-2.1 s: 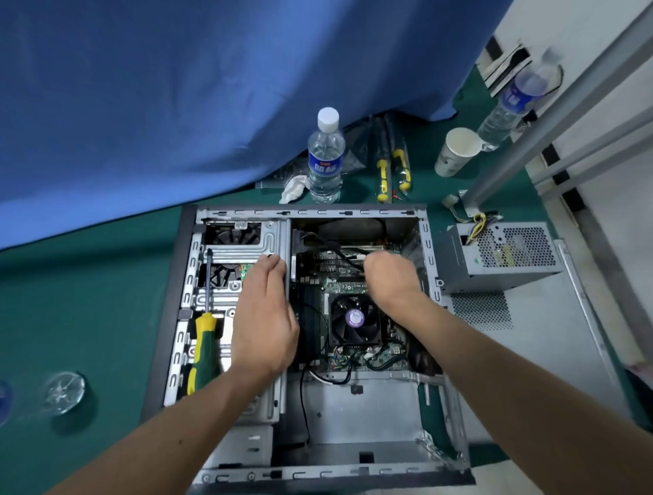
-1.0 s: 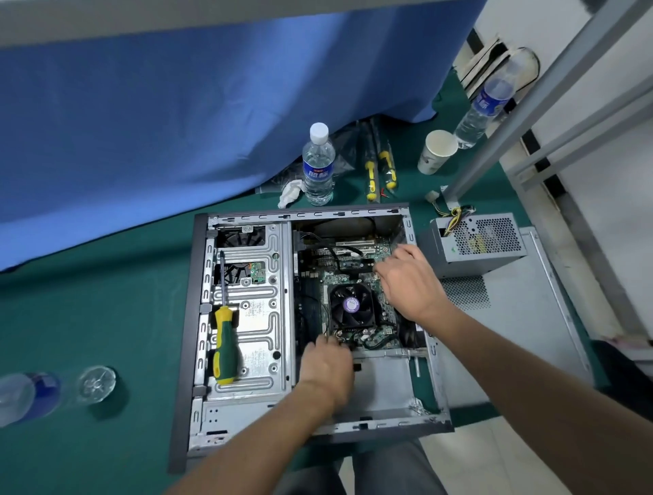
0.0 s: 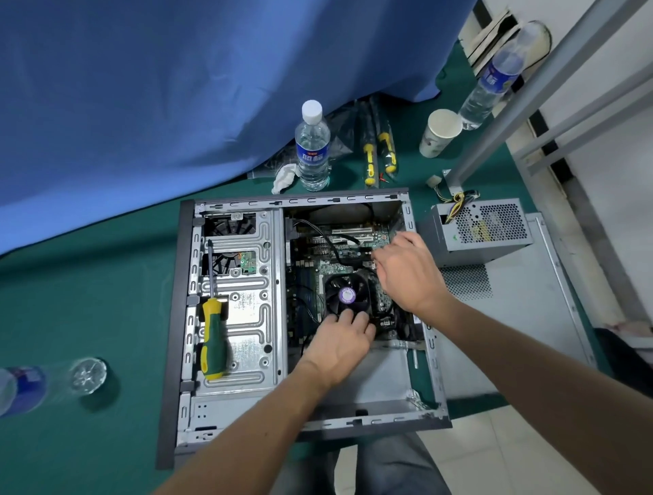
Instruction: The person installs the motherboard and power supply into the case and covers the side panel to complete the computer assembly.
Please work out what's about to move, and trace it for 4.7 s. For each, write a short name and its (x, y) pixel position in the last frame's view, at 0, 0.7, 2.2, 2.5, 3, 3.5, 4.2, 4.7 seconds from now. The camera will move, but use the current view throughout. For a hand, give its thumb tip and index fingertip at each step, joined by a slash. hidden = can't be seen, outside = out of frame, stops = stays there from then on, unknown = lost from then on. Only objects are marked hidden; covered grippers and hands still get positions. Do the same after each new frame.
grey metal power supply unit with cables: (477, 232) (477, 232) (471, 235) (472, 233) (496, 187) (450, 161) hidden (428, 150)
left hand: (350, 334)/(358, 328) (330, 285)/(333, 260) (289, 302)/(274, 273) (292, 308)/(277, 267) (291, 291)/(279, 271) (414, 264)/(372, 195) unknown
right hand: (382, 258)/(381, 265) (383, 259)/(383, 266) (461, 262)/(454, 192) (466, 259)/(457, 200) (491, 225)/(501, 136) (532, 287)/outside unknown

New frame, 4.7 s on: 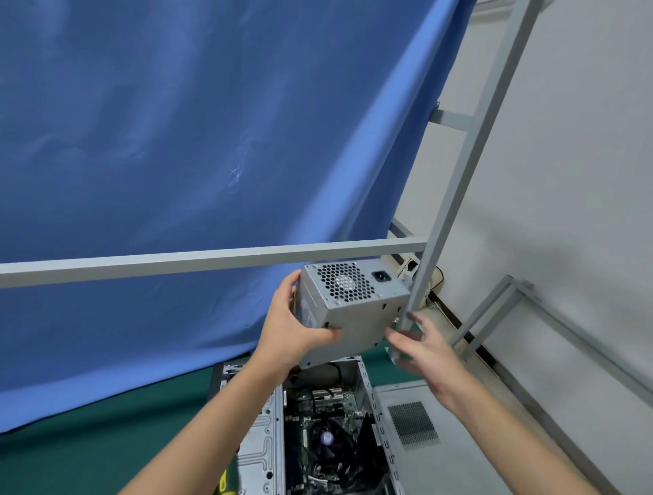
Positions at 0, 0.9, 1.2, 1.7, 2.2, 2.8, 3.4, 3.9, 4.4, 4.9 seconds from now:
grey metal power supply unit with cables: (349, 309) (398, 349) (439, 357) (451, 370) (442, 379) (414, 393) (385, 409) (363, 419) (359, 413) (339, 448)
left hand: (342, 335)/(317, 272) (368, 384)/(327, 352) (420, 397)/(382, 352) (381, 330)/(380, 335) (423, 372)/(391, 344) (426, 407)/(391, 352) (316, 401)/(321, 368) (308, 392)/(308, 376) (313, 388)/(310, 388) (295, 431)/(306, 420)
right hand: (382, 333)/(402, 309) (429, 384)/(429, 309) (471, 384)/(457, 316) (491, 393)/(471, 331) (478, 396)/(451, 342) (432, 423)/(403, 331) (403, 432)/(379, 362) (378, 444)/(368, 368) (373, 443)/(368, 368) (347, 487)/(335, 398)

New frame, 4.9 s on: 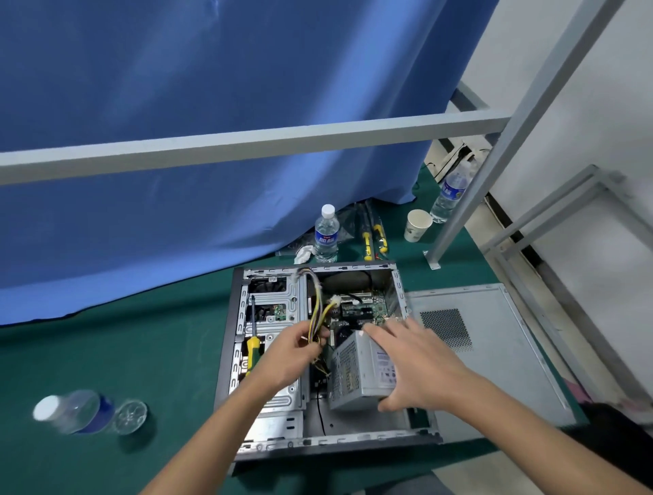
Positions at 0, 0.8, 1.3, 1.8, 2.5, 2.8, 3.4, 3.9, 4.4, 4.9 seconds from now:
grey metal power supply unit with cables: (365, 371) (368, 397) (366, 401) (364, 403) (375, 403) (378, 403) (384, 403) (384, 402) (383, 403) (376, 401)
left hand: (318, 347)/(330, 339) (333, 365)/(319, 368) (332, 365)/(318, 368) (330, 369)/(319, 372) (344, 377)/(326, 379) (366, 388)/(329, 376) (377, 391)/(343, 380) (376, 391)/(343, 380) (380, 392)/(346, 379) (374, 392)/(339, 371)
right hand: (373, 410)/(363, 319) (362, 446)/(347, 358) (353, 452)/(340, 363) (353, 453)/(338, 365) (397, 359)/(418, 327) (386, 397)/(420, 363) (399, 392)/(422, 362) (400, 391)/(422, 362) (400, 390)/(421, 361) (397, 403)/(412, 369)

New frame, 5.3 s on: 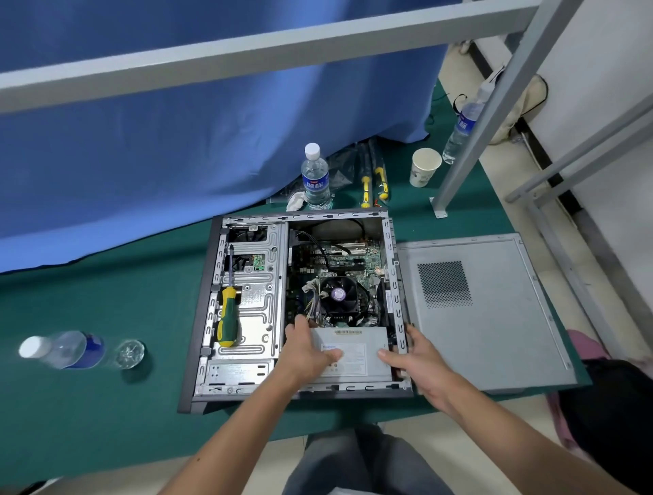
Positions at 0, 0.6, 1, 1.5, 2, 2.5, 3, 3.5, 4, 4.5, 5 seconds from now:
grey metal power supply unit with cables: (350, 354) (344, 354) (339, 355) (338, 354) (337, 353) (337, 349) (339, 354) (339, 363) (340, 364) (338, 362) (355, 363)
left hand: (343, 348)/(315, 326) (334, 347)/(307, 337) (335, 345)/(310, 332) (331, 340)/(311, 331) (334, 341)/(315, 330) (331, 333)/(316, 324) (336, 341)/(319, 328) (334, 352)/(322, 337) (333, 353)/(319, 343) (338, 355)/(318, 341) (351, 363)/(328, 330)
right hand: (375, 359)/(393, 325) (367, 343)/(380, 308) (342, 355)/(359, 323) (345, 355)/(359, 327) (334, 353)/(353, 326) (332, 349)/(352, 326) (336, 355)/(351, 328) (336, 366)/(351, 340) (337, 367)/(356, 342) (343, 354)/(360, 331) (388, 301)/(402, 299)

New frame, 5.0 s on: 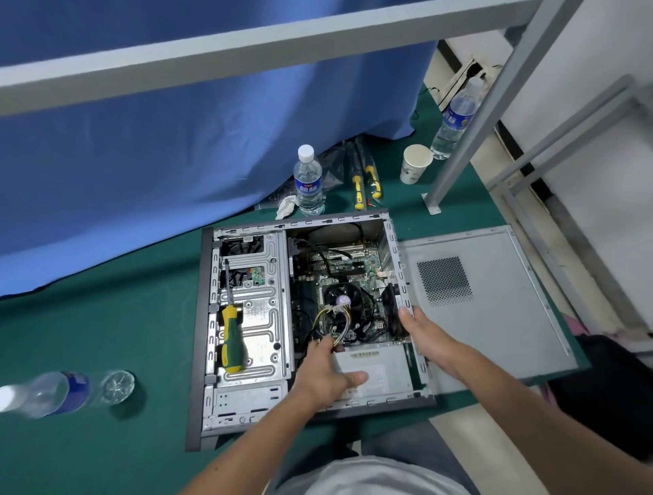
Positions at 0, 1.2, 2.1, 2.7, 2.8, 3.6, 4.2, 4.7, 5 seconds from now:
left hand: (367, 375)/(337, 341) (367, 371)/(353, 354) (376, 368)/(353, 349) (382, 369)/(350, 337) (382, 369)/(353, 338) (379, 374)/(359, 351) (328, 324)/(326, 316) (338, 320)/(331, 314) (340, 323)/(338, 316)
right hand: (398, 306)/(409, 301) (396, 312)/(408, 300) (396, 309)/(409, 299) (388, 266)/(394, 272) (390, 267)/(392, 279) (391, 267)/(395, 280) (391, 268)/(397, 277) (378, 286)/(379, 270) (350, 325)/(351, 317)

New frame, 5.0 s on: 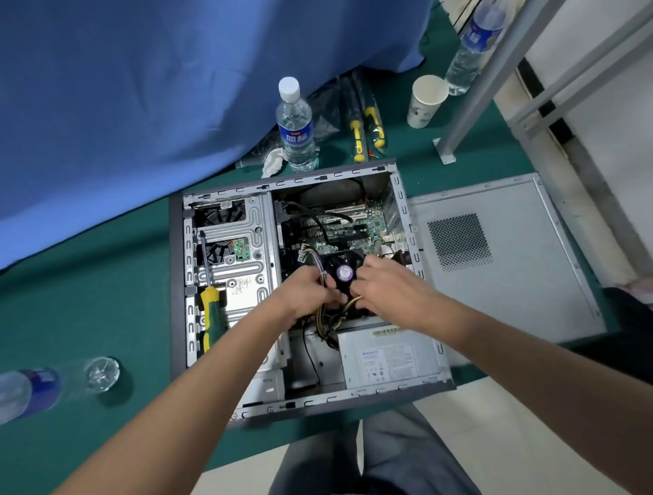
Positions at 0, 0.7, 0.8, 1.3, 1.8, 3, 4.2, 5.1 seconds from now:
left hand: (341, 299)/(338, 291) (340, 290)/(331, 269) (365, 299)/(358, 278) (362, 289)/(361, 279) (381, 289)/(377, 284) (378, 295)/(378, 294) (367, 292)/(376, 287) (381, 295)/(378, 288)
right hand: (353, 301)/(354, 291) (372, 295)/(373, 290) (373, 294)/(375, 290) (407, 222)/(404, 206) (377, 191)/(395, 154) (378, 193)/(394, 154) stops

